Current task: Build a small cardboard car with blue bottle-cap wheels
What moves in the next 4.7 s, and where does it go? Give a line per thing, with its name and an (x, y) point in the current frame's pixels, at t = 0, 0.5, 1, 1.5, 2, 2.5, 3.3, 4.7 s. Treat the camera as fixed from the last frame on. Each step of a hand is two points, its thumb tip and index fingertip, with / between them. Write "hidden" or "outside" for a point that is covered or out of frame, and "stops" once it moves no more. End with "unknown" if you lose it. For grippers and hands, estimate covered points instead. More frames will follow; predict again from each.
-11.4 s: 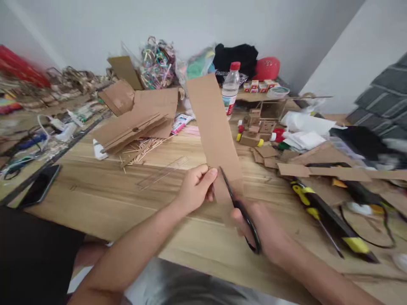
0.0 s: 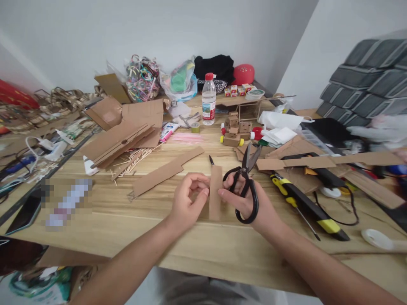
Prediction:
black scissors: (244, 178) (237, 185) (253, 202) (249, 199) stops
long wide cardboard strip: (167, 170) (167, 170) (167, 170) (162, 164) (190, 155) stops
short narrow cardboard strip: (216, 193) (210, 206) (204, 211) (204, 211) (204, 211) (204, 223) (203, 244) (203, 248)
clear plastic ruler: (132, 196) (132, 196) (134, 191) (136, 187) (120, 217) (216, 186) (200, 204) (206, 202)
left hand: (211, 189)/(210, 185) (202, 199)/(212, 201) (137, 198)/(137, 186) (130, 201)/(126, 199) (115, 241)/(102, 248) (228, 257)/(206, 208) (196, 283)/(200, 249) (199, 287)/(200, 249)
right hand: (214, 188)/(229, 184) (229, 186)/(243, 188) (261, 208)/(269, 214) (173, 169)/(167, 160) (166, 194)/(148, 193) (217, 187)/(208, 179) (197, 211)/(189, 214) (203, 209)/(194, 211)

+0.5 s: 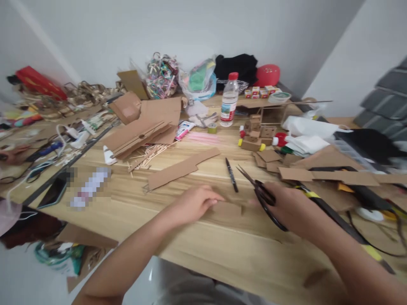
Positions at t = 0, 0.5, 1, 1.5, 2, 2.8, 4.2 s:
black scissors: (259, 191) (271, 211) (268, 208) stops
long wide cardboard strip: (182, 169) (182, 169) (176, 162) (205, 154) stops
short narrow cardboard strip: (224, 208) (216, 213) (216, 213) (216, 213) (215, 225) (213, 246) (214, 250)
clear plastic ruler: (146, 188) (149, 184) (152, 180) (141, 208) (237, 190) (217, 206) (223, 205)
left hand: (217, 201)/(227, 204) (151, 192)/(151, 180) (144, 193)/(140, 191) (131, 229)/(119, 234) (239, 263)/(219, 211) (205, 283)/(211, 250) (208, 288)/(211, 251)
right hand: (248, 191)/(263, 195) (279, 218)/(287, 226) (187, 167)/(181, 158) (183, 191)/(166, 188) (234, 190)/(224, 181) (211, 212)/(201, 214) (216, 211)/(207, 212)

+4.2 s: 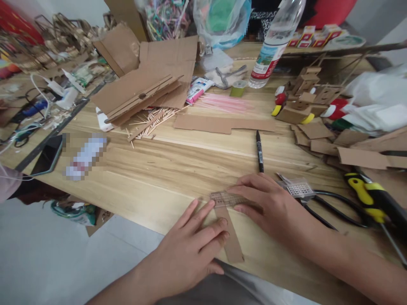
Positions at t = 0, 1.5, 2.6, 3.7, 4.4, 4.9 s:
short narrow cardboard strip: (229, 233) (228, 233) (218, 201) stops
clear plastic ruler: (261, 195) (261, 193) (276, 228) (280, 225) (280, 226) (317, 246)
left hand: (221, 269)/(226, 234) (220, 271)/(226, 236) (215, 253)/(219, 212) (212, 253)/(222, 220) (211, 253)/(221, 220) (210, 248)/(220, 215)
right hand: (238, 194)/(224, 193) (235, 193)/(223, 194) (246, 227)/(231, 228) (252, 227)/(235, 230) (250, 228)/(237, 229) (274, 233)/(253, 230)

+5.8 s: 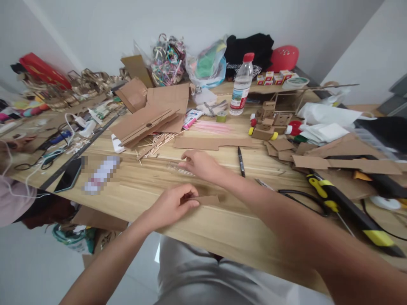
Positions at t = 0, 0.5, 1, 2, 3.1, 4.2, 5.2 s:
short narrow cardboard strip: (202, 200) (236, 181) (249, 183) (241, 190) (241, 194) (234, 203) (228, 194)
left hand: (195, 201)/(193, 203) (252, 178)/(230, 179) (263, 173)/(239, 184) (255, 180)/(236, 189) (256, 182)/(239, 185) (245, 191)/(232, 198) (222, 194)/(232, 194)
right hand: (180, 164)/(180, 163) (240, 175)/(241, 177) (247, 174)/(257, 179) (246, 182)/(250, 185) (246, 181)/(251, 185) (247, 187)/(263, 201) (381, 224)/(355, 230)

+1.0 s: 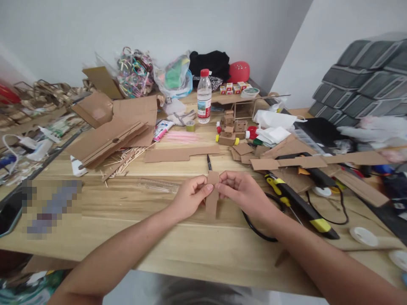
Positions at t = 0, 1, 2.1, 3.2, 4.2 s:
short narrow cardboard strip: (212, 195) (207, 202) (207, 206) (204, 215) (202, 205)
left hand: (221, 184)/(206, 195) (217, 191)/(204, 200) (218, 192)/(207, 196) (213, 201)/(203, 210) (195, 206)/(205, 204)
right hand: (209, 186)/(220, 189) (210, 194)/(215, 195) (211, 192)/(216, 195) (215, 196)/(229, 209) (316, 215)/(303, 222)

